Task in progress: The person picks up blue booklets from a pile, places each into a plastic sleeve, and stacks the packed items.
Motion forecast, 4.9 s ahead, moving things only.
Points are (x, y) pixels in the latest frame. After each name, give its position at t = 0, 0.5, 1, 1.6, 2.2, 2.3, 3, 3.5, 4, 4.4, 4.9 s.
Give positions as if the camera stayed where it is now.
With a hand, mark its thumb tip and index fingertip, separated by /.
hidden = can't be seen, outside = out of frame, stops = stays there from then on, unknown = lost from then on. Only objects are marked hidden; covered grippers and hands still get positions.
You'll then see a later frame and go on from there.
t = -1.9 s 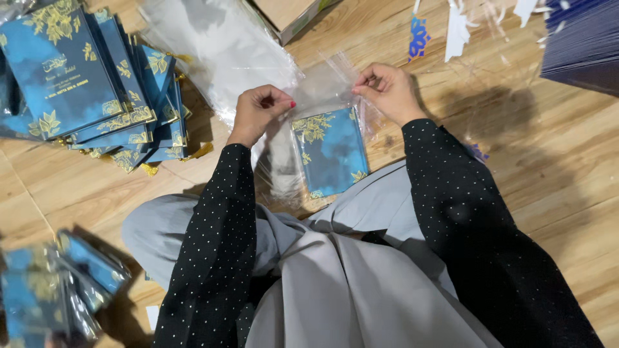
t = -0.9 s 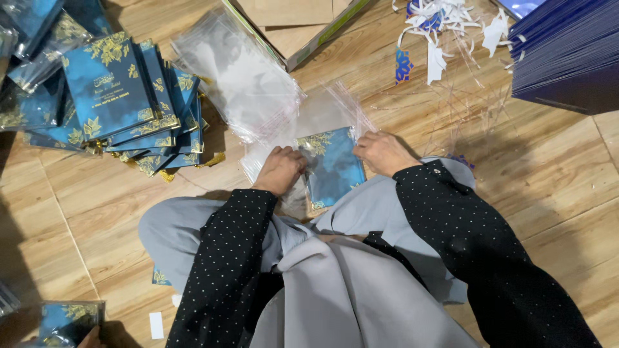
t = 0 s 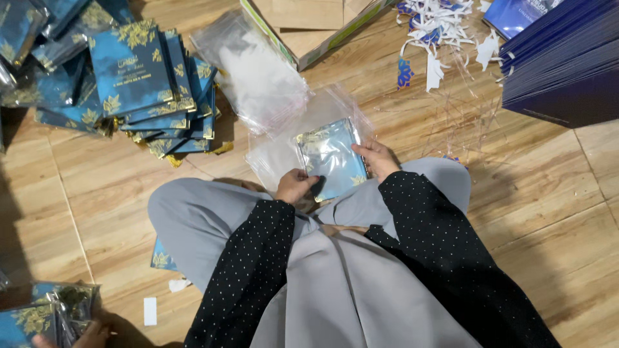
blue booklet in clear sleeve: (331, 159) (287, 147) (70, 171) (77, 192) (70, 187) (70, 187) hidden hidden hidden hidden hidden
blue booklet with gold tassel: (131, 68) (131, 68) (131, 68) (131, 68) (130, 69) (115, 69) (335, 153) (322, 149) (316, 131) (349, 132) (348, 127)
left hand: (321, 180)/(310, 177) (266, 157)/(274, 165) (21, 191)/(39, 185) (136, 181)/(92, 192) (114, 85)/(98, 97) (89, 73)/(81, 87) (306, 146)/(304, 137) (277, 128)/(289, 135) (294, 131)/(288, 108) (308, 135)/(326, 123) (307, 135)/(303, 130)
right hand: (351, 147)/(359, 147) (282, 195)/(273, 180) (342, 177)/(343, 160) (335, 175)/(336, 162) (352, 145)/(358, 131) (354, 142)/(359, 129) (363, 148)/(360, 140) (349, 156)/(350, 143) (367, 138)/(361, 132) (374, 122)/(358, 124) (379, 127)/(365, 128)

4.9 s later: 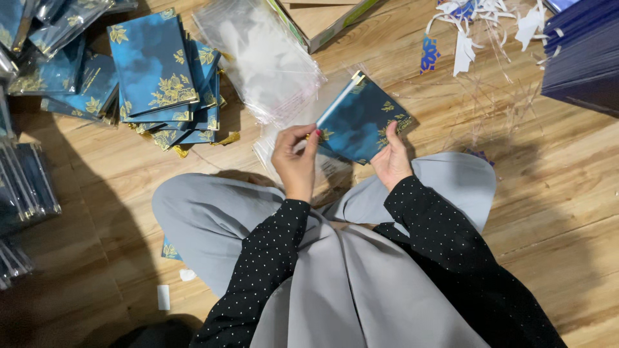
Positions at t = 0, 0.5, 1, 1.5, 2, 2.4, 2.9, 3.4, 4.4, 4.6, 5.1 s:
blue booklet with gold tassel: (363, 119) (364, 110) (354, 115) (357, 146) (354, 148) (377, 137) (420, 117) (419, 112) (401, 125) (392, 127) (391, 145)
clear plastic sleeve: hidden hidden hidden hidden hidden hidden hidden (311, 141) (311, 131) (305, 138) (292, 132)
left hand: (316, 130)/(312, 125) (321, 116)/(308, 111) (330, 120)/(322, 114) (327, 137)/(330, 125) (335, 143)/(331, 127) (301, 103)/(291, 86) (280, 88)/(278, 75) (355, 150)/(335, 131) (327, 140)/(321, 129) (317, 133)/(315, 133) (317, 128)/(318, 127)
right hand: (397, 118)/(381, 117) (399, 113)/(376, 112) (353, 133)/(404, 111) (341, 136)/(380, 103) (336, 148)/(380, 101) (365, 116)/(399, 92) (441, 88)/(422, 98) (440, 87)/(423, 98) (414, 86)/(413, 97) (406, 89)/(408, 92) (386, 110)/(368, 119)

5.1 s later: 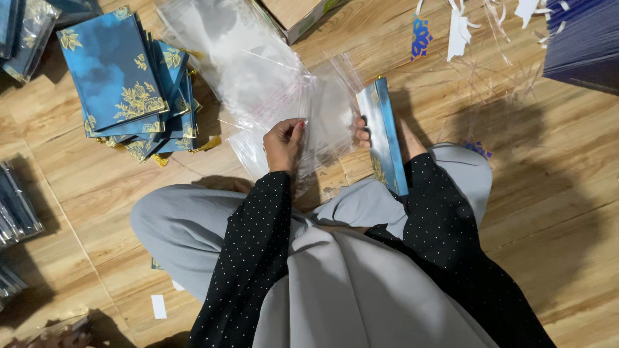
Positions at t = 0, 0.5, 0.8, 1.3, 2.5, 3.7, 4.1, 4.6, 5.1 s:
blue booklet with gold tassel: (383, 136) (367, 151) (365, 150) (346, 169) (373, 136) (353, 135) (352, 140) (346, 138) (346, 136)
clear plastic sleeve: (276, 130) (281, 135) (279, 133) (275, 136) (281, 133) (285, 126) (286, 131) (294, 123) (293, 122)
left hand: (302, 124)/(304, 122) (300, 125)/(303, 127) (298, 121)/(301, 121) (284, 117)/(297, 127) (293, 99)/(292, 96) (330, 98)/(321, 102) (336, 105)/(328, 115) (319, 86)/(326, 69) (333, 90)/(330, 88)
right hand: (375, 100)/(357, 110) (357, 113)/(353, 127) (355, 112)/(351, 126) (329, 136)/(325, 126) (357, 108)/(389, 88) (339, 117)/(380, 85) (333, 124)/(371, 91) (331, 123)/(367, 90) (323, 121)/(361, 93)

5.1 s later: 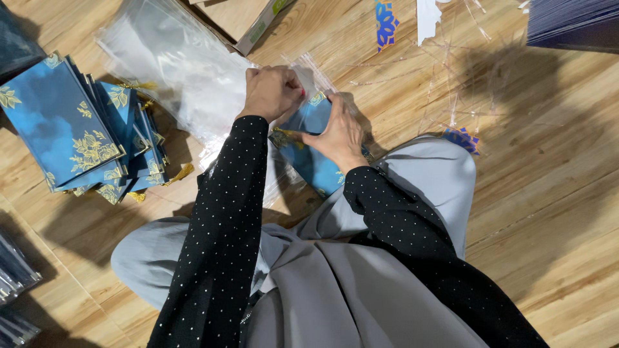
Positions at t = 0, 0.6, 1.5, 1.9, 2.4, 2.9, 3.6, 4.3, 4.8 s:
blue booklet with gold tassel: (318, 144) (320, 147) (319, 148) (322, 149) (313, 142) (316, 148) (316, 146) (315, 152) (303, 158)
clear plastic sleeve: (263, 135) (269, 134) (273, 135) (278, 132) (267, 140) (262, 145) (262, 149) stops
left hand: (301, 93)/(297, 92) (310, 91)/(308, 90) (316, 94)/(312, 93) (324, 102)/(321, 98) (251, 130)/(232, 144) (286, 133)/(277, 128) (287, 135)/(286, 120) (282, 142)/(290, 143) (270, 115)/(272, 100)
right hand: (291, 134)/(328, 95) (293, 138)/(325, 101) (295, 137)/(323, 109) (301, 130)/(319, 105) (305, 118)/(322, 98) (299, 125)/(317, 108) (317, 114)/(335, 99) (299, 125)/(302, 105) (295, 136)/(302, 115)

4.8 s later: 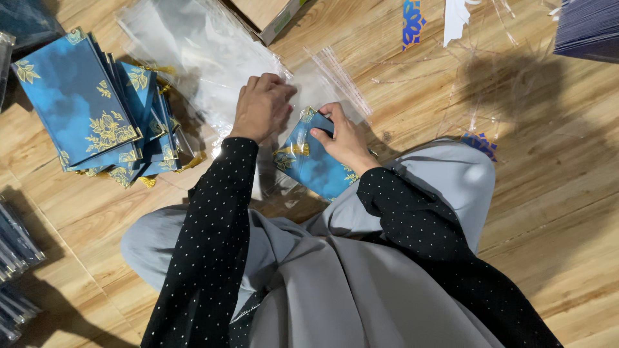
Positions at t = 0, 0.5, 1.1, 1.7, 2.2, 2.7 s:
clear plastic sleeve: (279, 145) (280, 147) (283, 148) (298, 149) (309, 139) (320, 155)
left hand: (288, 109)/(290, 94) (291, 105)/(290, 103) (307, 109)/(305, 108) (328, 119)/(326, 112) (273, 132)/(275, 130) (292, 154)/(294, 154)
right hand: (312, 131)/(320, 111) (309, 133)/(316, 115) (308, 135)/(314, 118) (312, 132)/(318, 118) (332, 125)/(334, 110) (353, 137)/(351, 130)

